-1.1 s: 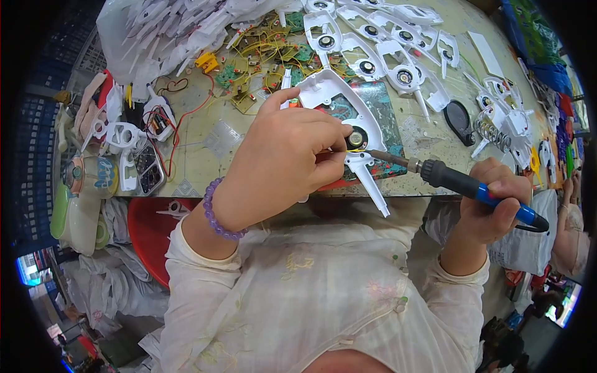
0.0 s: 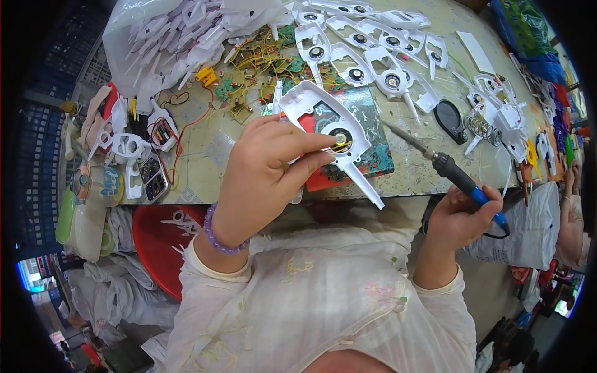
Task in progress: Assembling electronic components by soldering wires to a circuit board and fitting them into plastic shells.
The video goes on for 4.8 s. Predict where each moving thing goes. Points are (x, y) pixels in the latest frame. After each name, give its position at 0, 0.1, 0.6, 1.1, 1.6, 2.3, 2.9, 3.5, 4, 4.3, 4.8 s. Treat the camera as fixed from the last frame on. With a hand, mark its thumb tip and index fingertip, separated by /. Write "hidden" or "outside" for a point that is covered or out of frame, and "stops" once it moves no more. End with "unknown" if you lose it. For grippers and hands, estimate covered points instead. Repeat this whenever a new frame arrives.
blue and black soldering iron: (452, 172) (446, 165) (436, 167) (444, 176) (438, 173) (423, 181) (427, 178) (427, 174) (538, 195) (509, 145) (492, 139)
left hand: (319, 160)/(323, 150) (321, 163)/(324, 154) (332, 162)/(329, 164) (332, 159)/(330, 159) (331, 160)/(328, 161) (332, 166)/(329, 163) (330, 165)/(330, 159) (331, 164)/(329, 158) (326, 163)/(324, 160) (328, 163)/(326, 161) (324, 162)/(318, 154)
right hand: (497, 211)/(482, 185) (482, 224)/(474, 190) (475, 235)/(470, 193) (496, 224)/(480, 187) (489, 219)/(472, 182) (473, 245)/(463, 205) (483, 233)/(471, 193) (492, 229)/(478, 190) (560, 224)/(551, 213) (519, 145)/(515, 143) (361, 206)/(345, 194)

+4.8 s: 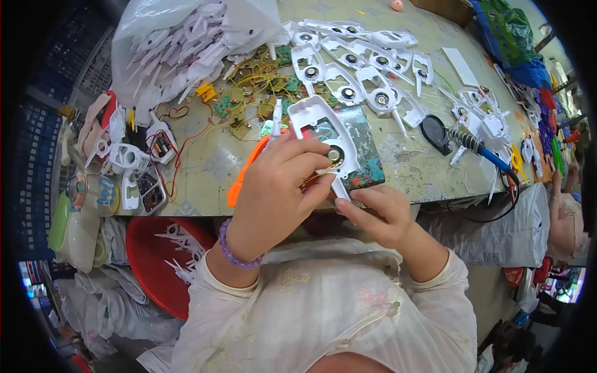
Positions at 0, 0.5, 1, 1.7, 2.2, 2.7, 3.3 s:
white plastic front shell with speaker: (326, 140) (316, 137) (308, 172) (281, 173) (239, 234) (192, 251) hidden
white plastic back shell with circuit board: (275, 135) (275, 135) (276, 160) (297, 197) (266, 224) (198, 255) hidden
left hand: (324, 176)/(318, 168) (279, 195)/(283, 184) (274, 180)/(272, 174) (250, 153)/(252, 143) (232, 196)/(239, 182) (190, 261)/(187, 258) (222, 262)/(224, 259)
right hand: (356, 216)/(342, 205) (314, 208)/(293, 192) (267, 111)/(273, 112) (273, 124)/(269, 109) (224, 166)/(207, 130) (340, 276)/(329, 262) (354, 235)/(358, 228)

